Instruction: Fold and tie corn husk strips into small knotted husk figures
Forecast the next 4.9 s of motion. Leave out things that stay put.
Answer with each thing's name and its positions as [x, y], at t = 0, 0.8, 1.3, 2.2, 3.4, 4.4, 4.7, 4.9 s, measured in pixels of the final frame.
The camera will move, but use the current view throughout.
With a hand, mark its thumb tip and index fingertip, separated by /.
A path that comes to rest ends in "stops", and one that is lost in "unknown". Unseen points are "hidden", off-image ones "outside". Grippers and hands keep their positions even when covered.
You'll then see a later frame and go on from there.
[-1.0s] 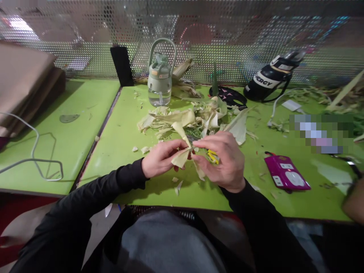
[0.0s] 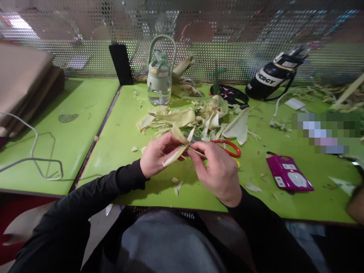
knotted corn husk figure: [187, 146] [186, 142] [186, 143] [186, 148] [186, 152] [176, 129] [177, 134] [178, 135]
left hand: [188, 150]/[184, 146] [186, 145]/[185, 142] [189, 147]/[185, 138] [188, 153]/[184, 144] [194, 154]/[189, 154] [170, 124]/[176, 125] [178, 133]/[176, 131] [181, 136]/[178, 134]
right hand: [189, 150]/[190, 149] [201, 151]/[195, 140] [189, 151]/[188, 149] [197, 154]/[194, 145] [188, 162]/[190, 170] [189, 143]/[184, 133] [183, 146]/[183, 138] [184, 144]/[184, 140]

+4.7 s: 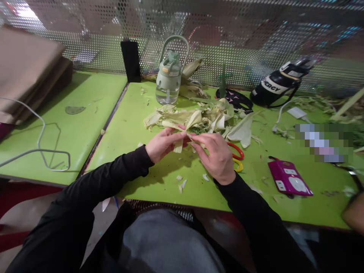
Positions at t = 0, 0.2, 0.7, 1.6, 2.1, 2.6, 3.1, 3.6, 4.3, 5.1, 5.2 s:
left hand: [187, 132]/[185, 130] [190, 135]/[186, 133] [185, 135]/[186, 134] [185, 130]/[187, 123] [181, 143]/[194, 122] [190, 135]/[191, 134] [190, 137]/[184, 133] [191, 143]/[188, 138] [185, 137]/[181, 132] [187, 137]/[184, 131] [186, 138]/[184, 133]
right hand: [191, 145]/[192, 137] [192, 143]/[192, 139] [192, 143]/[193, 143] [192, 143]/[192, 134] [193, 140]/[194, 137] [200, 137]/[198, 134] [188, 148]/[182, 145] [192, 139]/[194, 142] [189, 143]/[198, 131] [190, 142]/[191, 142] [189, 145]/[188, 144]

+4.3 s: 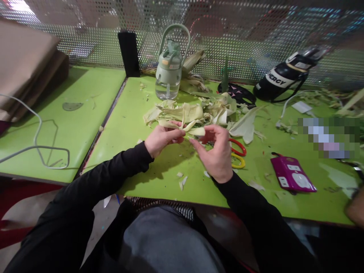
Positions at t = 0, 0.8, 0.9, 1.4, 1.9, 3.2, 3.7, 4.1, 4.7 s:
knotted corn husk figure: [185, 131] [186, 130] [185, 131] [186, 140] [189, 137] [191, 140] [191, 143] stops
left hand: [186, 133]/[182, 127] [188, 132]/[185, 127] [187, 134]/[185, 129] [188, 149]/[188, 148] [187, 137]/[186, 135] [189, 143]/[190, 147] [191, 146]/[189, 151] [191, 147]/[190, 151] [189, 143]/[190, 148]
right hand: [190, 139]/[200, 127] [192, 138]/[192, 138] [190, 141]/[190, 141] [186, 142]/[192, 141] [188, 141]/[190, 140] [192, 138]/[191, 128] [192, 139]/[191, 140] [195, 138]/[197, 137] [192, 141]/[188, 139]

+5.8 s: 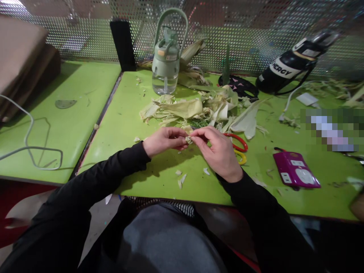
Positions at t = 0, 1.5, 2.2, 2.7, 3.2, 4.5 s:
left hand: [187, 141]/[189, 138] [187, 141]/[189, 138] [187, 137]/[187, 131] [188, 140]/[190, 132] [192, 149]/[196, 138] [199, 154]/[198, 149]
right hand: [193, 136]/[191, 137] [195, 138]/[191, 138] [187, 141]/[197, 119] [196, 129]/[198, 132] [201, 129]/[205, 132] [191, 136]/[193, 132]

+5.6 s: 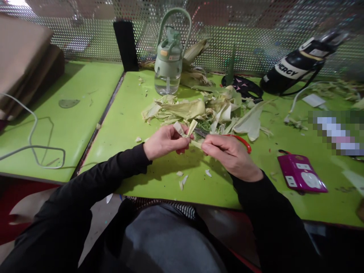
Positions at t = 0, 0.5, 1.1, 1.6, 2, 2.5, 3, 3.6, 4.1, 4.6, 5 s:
knotted corn husk figure: [189, 137] [191, 145] [196, 159] [194, 146] [194, 147] [187, 132] [193, 132] [190, 135] [193, 137] [189, 135] [193, 141]
left hand: [191, 142]/[190, 138] [190, 149]/[194, 150] [200, 158]/[198, 163] [193, 142]/[197, 143] [192, 143]/[196, 148] [185, 133]/[192, 129] [187, 140]/[197, 132] [186, 136]/[186, 137] [188, 138]/[192, 137] [194, 138]/[191, 135] [202, 146]/[194, 145]
right hand: [198, 143]/[208, 156] [190, 140]/[188, 135] [189, 139]/[187, 145] [195, 135]/[195, 138] [195, 135]/[197, 140] [187, 139]/[192, 145] [186, 139]/[189, 146] [189, 140]/[192, 150] [190, 145]/[197, 159] [192, 139]/[193, 138] [195, 150]/[201, 165]

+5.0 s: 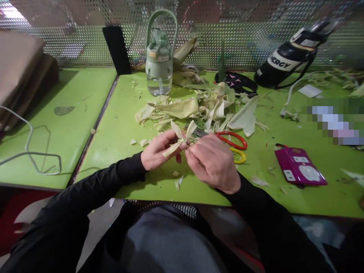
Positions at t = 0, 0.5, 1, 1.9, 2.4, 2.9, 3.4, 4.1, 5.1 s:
knotted corn husk figure: [184, 140] [185, 140] [186, 140] [186, 140] [188, 147] [189, 154] [179, 132] [180, 133] [182, 136]
left hand: [191, 145]/[186, 144] [188, 142]/[185, 141] [185, 142]/[187, 138] [184, 143]/[187, 142] [188, 150]/[188, 152] [194, 154]/[190, 159] [177, 130]/[182, 128] [183, 134]/[179, 128] [183, 141]/[181, 134]
right hand: [187, 149]/[193, 164] [187, 149]/[192, 161] [188, 134]/[190, 135] [192, 130]/[189, 131] [185, 137]/[184, 137] [183, 139]/[183, 141] [185, 134]/[187, 138] [179, 145]/[184, 154] [184, 138]/[184, 142]

